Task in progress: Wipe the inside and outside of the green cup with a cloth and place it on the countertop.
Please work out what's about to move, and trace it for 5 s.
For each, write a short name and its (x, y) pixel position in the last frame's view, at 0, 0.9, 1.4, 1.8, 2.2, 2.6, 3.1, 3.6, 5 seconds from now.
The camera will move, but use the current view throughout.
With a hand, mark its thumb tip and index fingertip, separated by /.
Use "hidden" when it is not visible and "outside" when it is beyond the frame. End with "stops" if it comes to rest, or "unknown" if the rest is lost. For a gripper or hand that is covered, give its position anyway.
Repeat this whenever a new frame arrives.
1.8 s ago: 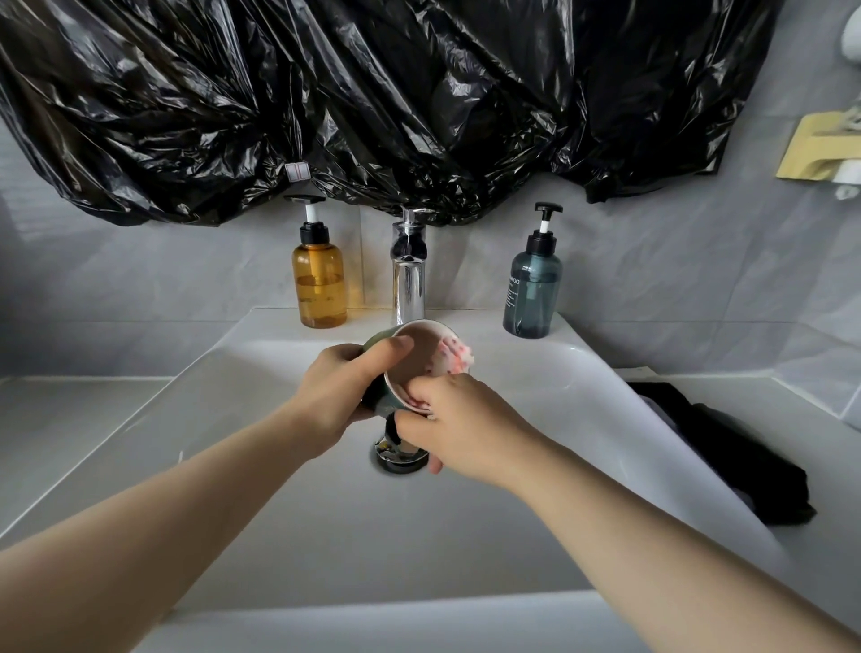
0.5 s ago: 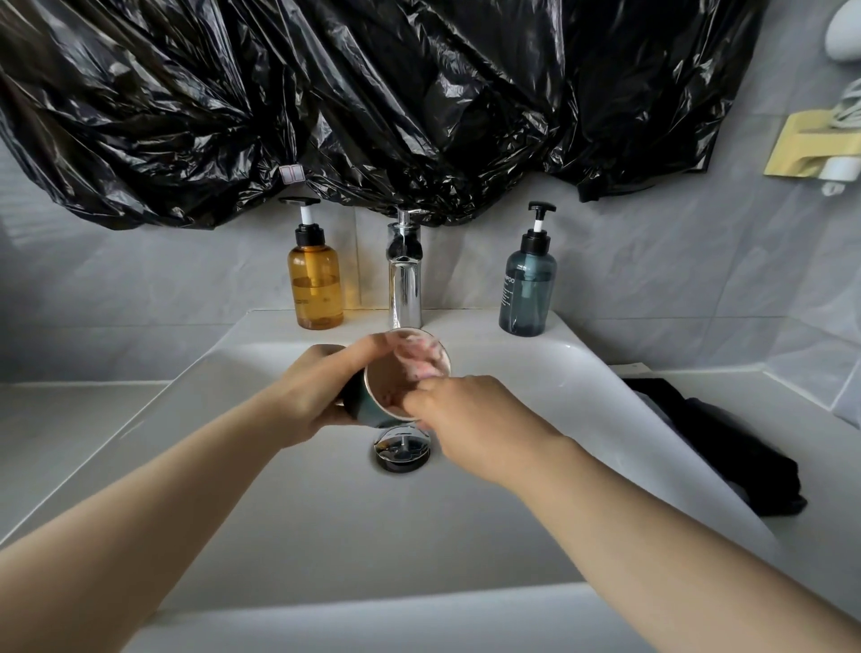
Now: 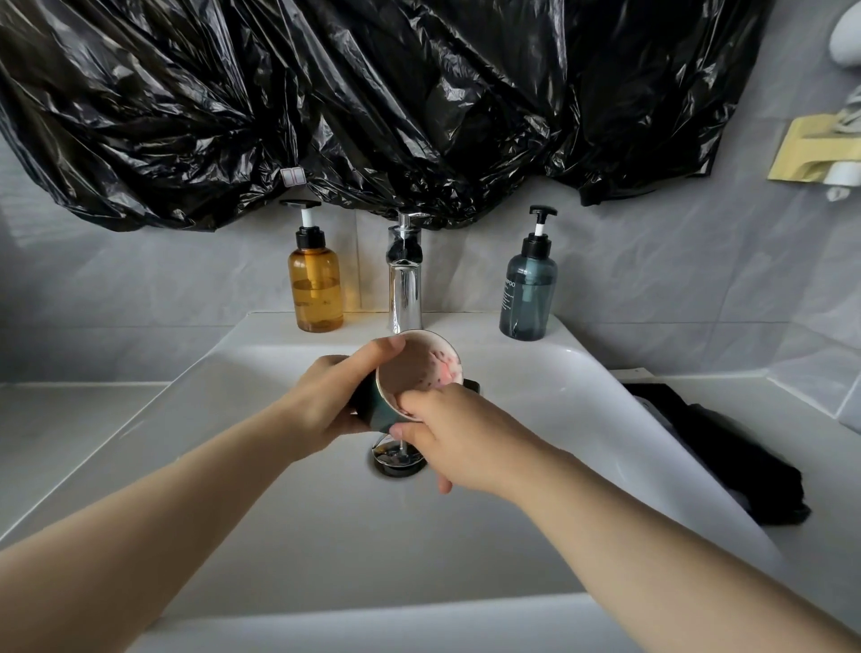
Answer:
green mug with white interior: (409, 380) (387, 379) (406, 390) (389, 382) (407, 394) (393, 388) (405, 399) (372, 370) (402, 342)
pink dotted cloth: (439, 370) (408, 373) (427, 375) (396, 376) (428, 377) (383, 377) (439, 384) (430, 376) (465, 395)
left hand: (408, 345)/(403, 376) (388, 335)/(383, 357) (403, 344)/(411, 371) (387, 336)/(393, 363) (411, 353)/(412, 377) (396, 339)/(403, 366) (411, 352)/(411, 380) (360, 319)/(361, 350) (361, 289)/(427, 358)
right hand: (396, 425)/(420, 441) (394, 452)/(400, 428) (390, 455)/(412, 426) (391, 452)/(397, 437) (391, 461)/(395, 404) (389, 454)/(393, 407) (395, 454)/(412, 410) (439, 366)/(448, 382) (455, 314)/(450, 275)

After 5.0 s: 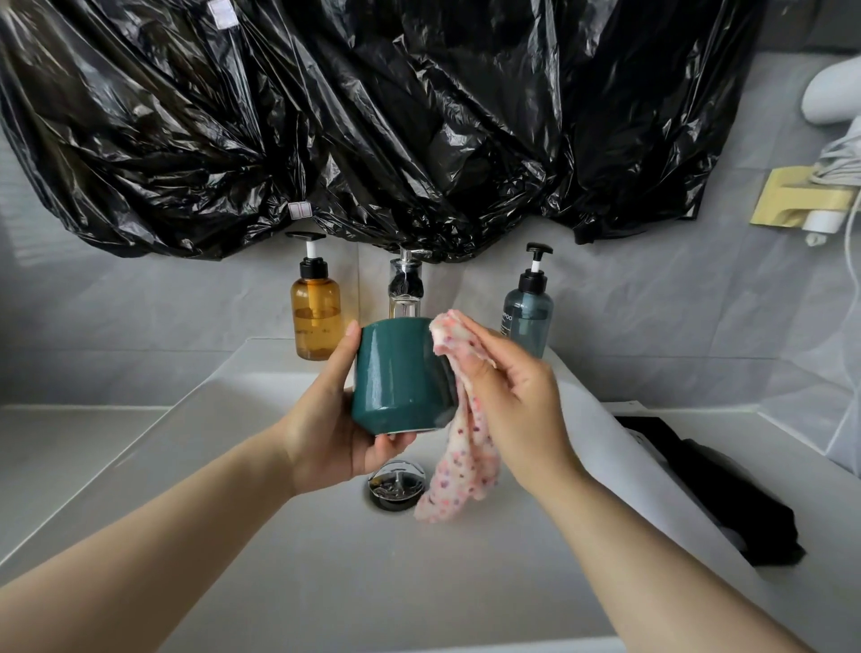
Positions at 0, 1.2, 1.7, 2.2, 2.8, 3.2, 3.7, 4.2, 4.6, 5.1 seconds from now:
green mug with white interior: (404, 376) (421, 376) (426, 380) (404, 374) (417, 375) (432, 368) (423, 378) (430, 374) (425, 380) (428, 384)
pink dotted cloth: (464, 431) (457, 440) (459, 447) (456, 420) (451, 427) (463, 430) (451, 433) (460, 436) (444, 437) (448, 440)
left hand: (365, 324)/(427, 392) (385, 343)/(447, 378) (393, 343)/(444, 358) (368, 338)/(428, 369) (390, 344)/(441, 353) (403, 360)/(438, 353) (417, 362)/(436, 354) (411, 365)/(435, 363) (416, 356)/(419, 363) (412, 372)/(427, 373)
right hand: (456, 350)/(452, 312) (477, 337)/(463, 289) (474, 342)/(460, 293) (455, 355)/(449, 305) (460, 343)/(455, 297) (474, 335)/(448, 335) (464, 341)/(449, 317) (467, 324)/(455, 310) (464, 339)/(446, 325) (478, 347)/(455, 341)

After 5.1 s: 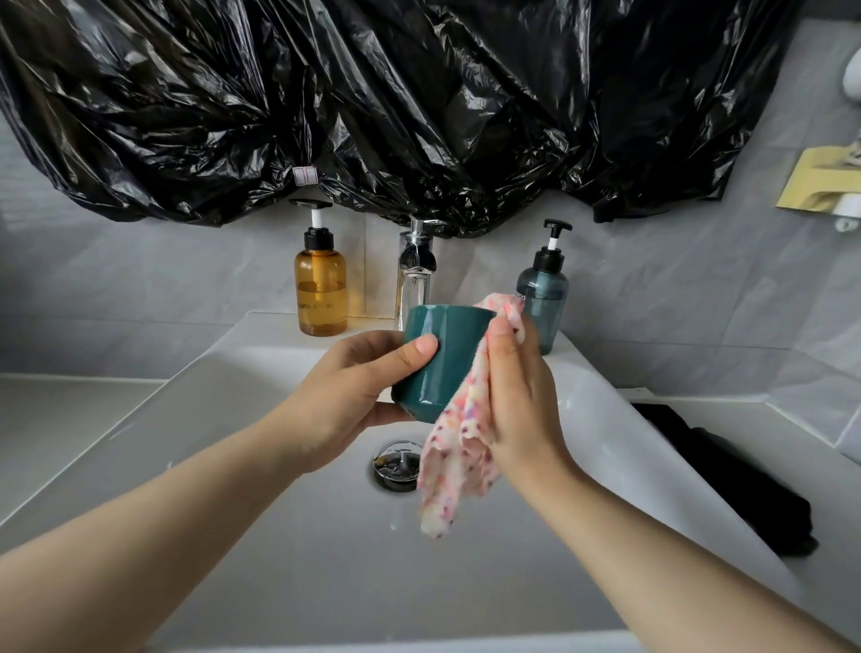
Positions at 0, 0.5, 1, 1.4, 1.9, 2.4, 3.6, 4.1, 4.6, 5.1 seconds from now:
green mug with white interior: (443, 361) (444, 355) (448, 364) (461, 369) (441, 372) (462, 348) (430, 367) (421, 362) (420, 360) (427, 372)
pink dotted cloth: (463, 420) (459, 421) (481, 419) (489, 415) (455, 419) (483, 417) (456, 410) (468, 383) (467, 379) (474, 368)
left hand: (427, 348)/(440, 350) (414, 338)/(397, 336) (440, 353)/(412, 349) (420, 341)/(425, 357) (410, 338)/(430, 358) (427, 325)/(459, 343) (435, 351)/(455, 371) (427, 334)/(459, 355) (420, 334)/(456, 352) (434, 344)/(458, 366)
right hand: (499, 323)/(473, 317) (499, 315)/(474, 307) (502, 308)/(465, 326) (512, 303)/(478, 319) (489, 320)/(477, 312) (517, 304)/(479, 331) (445, 339)/(453, 318) (442, 347)/(440, 327) (449, 347)/(442, 322) (444, 340)/(451, 324)

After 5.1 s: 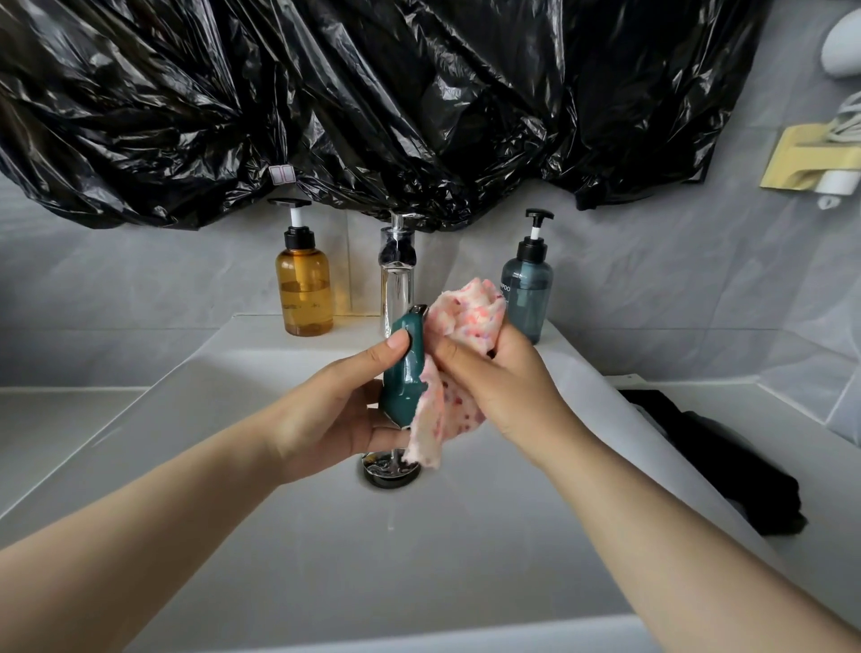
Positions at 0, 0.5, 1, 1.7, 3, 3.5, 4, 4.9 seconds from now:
green mug with white interior: (406, 368) (402, 371) (415, 359) (374, 339) (398, 370) (374, 362) (364, 330) (371, 345)
pink dotted cloth: (453, 361) (452, 360) (474, 347) (427, 351) (477, 351) (441, 383) (423, 359) (423, 354)
left hand: (410, 338)/(439, 360) (424, 344)/(442, 358) (399, 331)/(442, 344) (358, 284)/(409, 314) (424, 349)/(391, 330) (396, 324)/(377, 337) (343, 286)/(383, 309) (344, 277)/(407, 332)
right hand: (421, 334)/(429, 318) (417, 337)/(419, 324) (462, 304)/(450, 305) (402, 352)/(405, 345) (478, 278)/(444, 317) (435, 336)/(414, 314) (418, 350)/(420, 285) (418, 334)/(420, 273)

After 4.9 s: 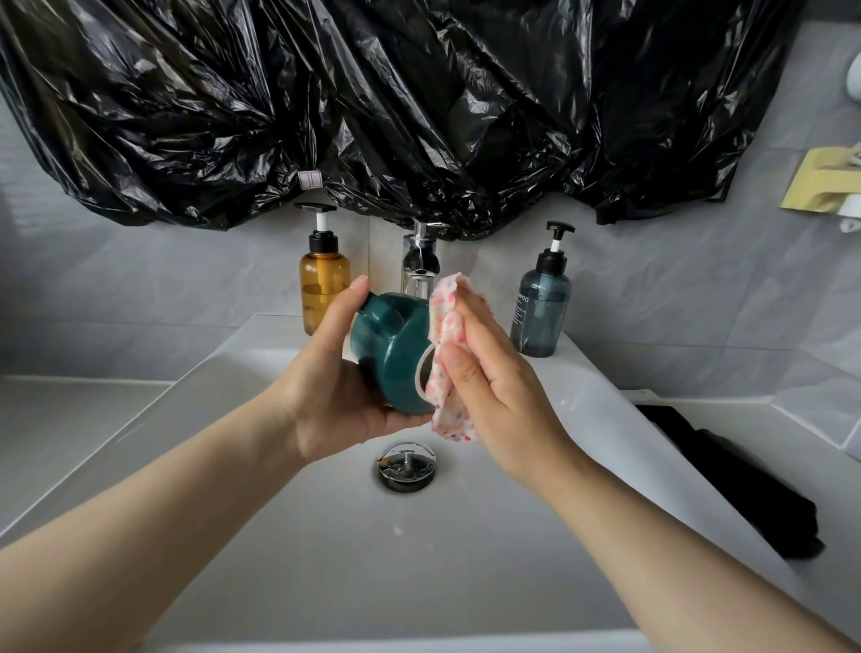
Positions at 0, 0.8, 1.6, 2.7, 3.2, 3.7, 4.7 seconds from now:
green mug with white interior: (397, 350) (397, 322) (370, 311) (391, 300) (399, 311) (395, 314) (449, 358)
pink dotted cloth: (448, 361) (460, 375) (438, 417) (462, 413) (460, 413) (459, 414) (640, 419)
left hand: (375, 283)/(431, 339) (378, 281)/(410, 313) (352, 276)/(393, 305) (354, 269)/(393, 299) (363, 277)/(410, 306) (357, 279)/(401, 306) (424, 330)/(443, 330)
right hand: (444, 341)/(448, 282) (458, 344)/(459, 284) (451, 385)/(404, 340) (482, 343)/(471, 315) (464, 342)/(451, 327) (461, 353)/(456, 352) (660, 331)/(637, 296)

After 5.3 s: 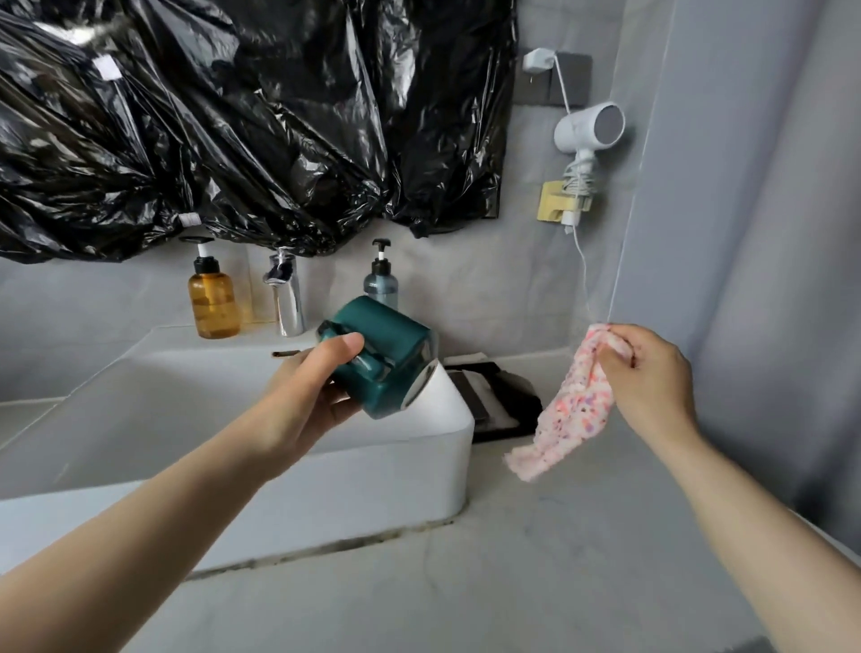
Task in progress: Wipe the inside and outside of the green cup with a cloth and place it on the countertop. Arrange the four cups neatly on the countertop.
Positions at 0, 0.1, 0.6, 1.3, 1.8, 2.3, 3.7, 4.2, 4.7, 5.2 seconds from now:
green mug with white interior: (381, 355) (401, 374) (413, 412) (360, 428) (256, 477) outside outside outside outside outside
pink dotted cloth: (574, 404) (596, 437) (602, 513) (602, 513) (602, 513) hidden hidden hidden hidden hidden
left hand: (357, 347)/(375, 345) (379, 369)/(392, 364) (401, 408)/(407, 404) (381, 405)/(375, 419) (198, 487)/(248, 470) outside outside outside outside outside
right hand: (610, 354)/(592, 332) (613, 378)/(596, 360) (513, 438)/(508, 430) (385, 442)/(382, 438) (325, 467)/(320, 483) outside outside outside outside outside

